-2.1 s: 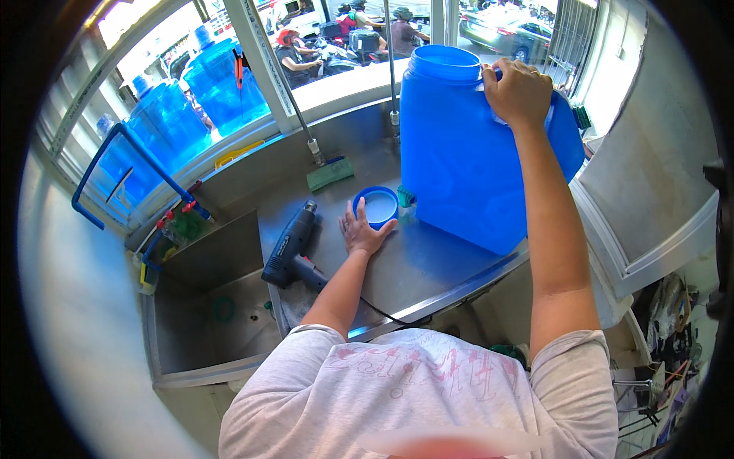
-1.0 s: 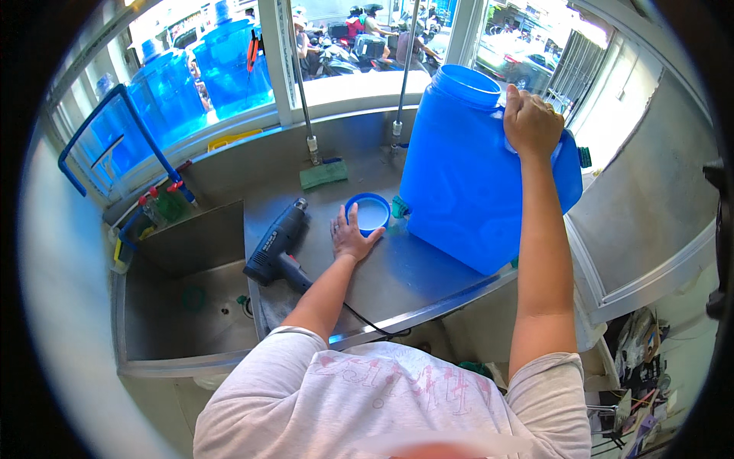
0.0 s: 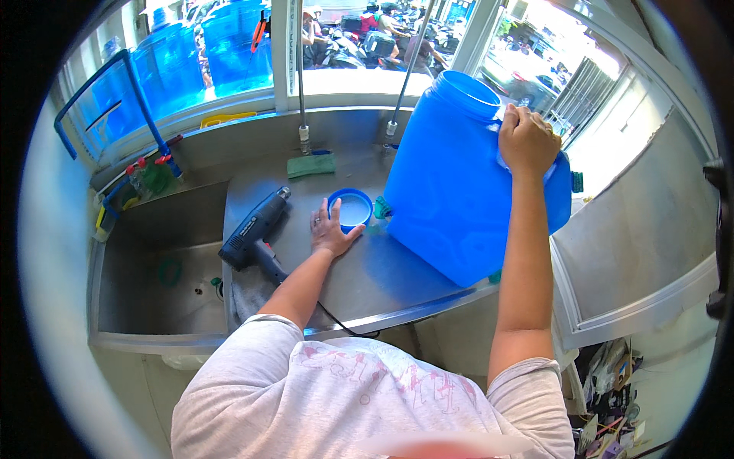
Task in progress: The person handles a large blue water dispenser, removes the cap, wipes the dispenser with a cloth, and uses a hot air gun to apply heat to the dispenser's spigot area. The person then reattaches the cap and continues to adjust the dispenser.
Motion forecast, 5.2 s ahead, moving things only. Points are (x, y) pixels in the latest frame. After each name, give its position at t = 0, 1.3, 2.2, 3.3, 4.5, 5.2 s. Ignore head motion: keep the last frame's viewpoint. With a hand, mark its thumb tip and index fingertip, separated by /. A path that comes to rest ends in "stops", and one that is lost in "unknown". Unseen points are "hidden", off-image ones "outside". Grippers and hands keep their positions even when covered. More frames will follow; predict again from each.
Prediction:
left hand: (361, 228)/(336, 200) (361, 228)/(336, 199) (361, 229)/(337, 198) (371, 218)/(342, 188) (490, 194)/(491, 154) (492, 193)/(489, 155)
right hand: (512, 108)/(517, 113) (512, 110)/(518, 113) (508, 110)/(518, 115) (510, 109)/(517, 115) (485, 113)/(511, 105) (481, 113)/(511, 102)

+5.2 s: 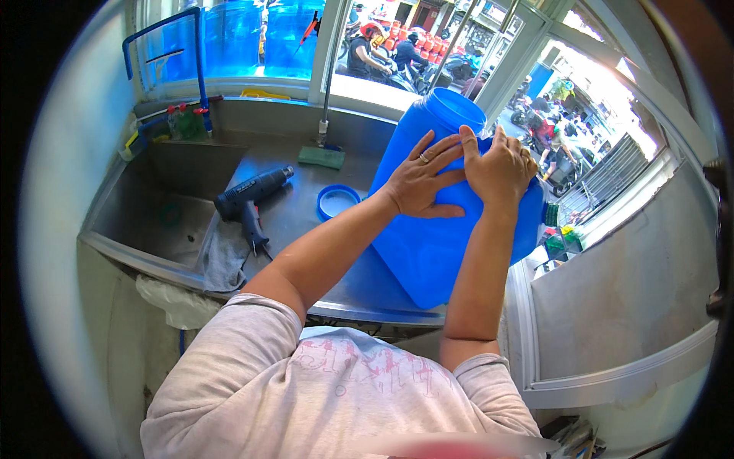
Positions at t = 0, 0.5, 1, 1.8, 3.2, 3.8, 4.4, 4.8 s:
left hand: (463, 212)/(469, 174) (463, 214)/(471, 174) (466, 214)/(471, 175) (462, 214)/(469, 171) (454, 245)/(466, 171) (454, 247)/(469, 174) (450, 242)/(473, 177) (461, 269)/(492, 222)
right hand: (465, 130)/(505, 131) (470, 127)/(503, 133) (450, 135)/(505, 133) (437, 148)/(499, 135) (463, 127)/(505, 126) (484, 127)/(508, 138) (505, 131)/(513, 152) (505, 136)/(504, 160)

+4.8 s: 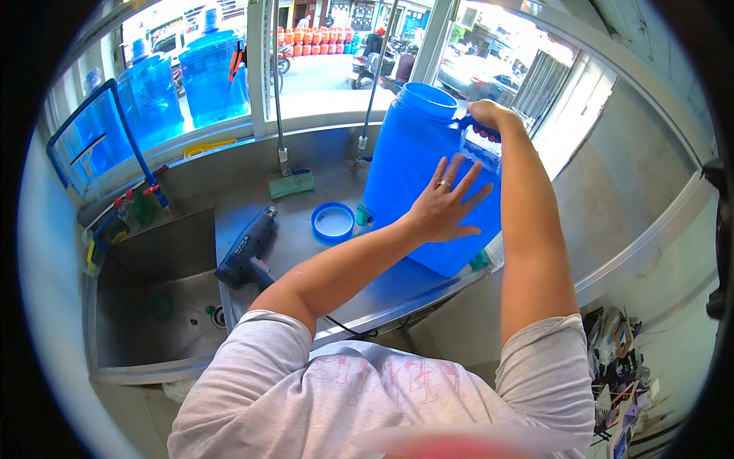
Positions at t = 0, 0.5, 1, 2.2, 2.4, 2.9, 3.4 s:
left hand: (480, 231)/(491, 184) (490, 207)/(490, 166) stops

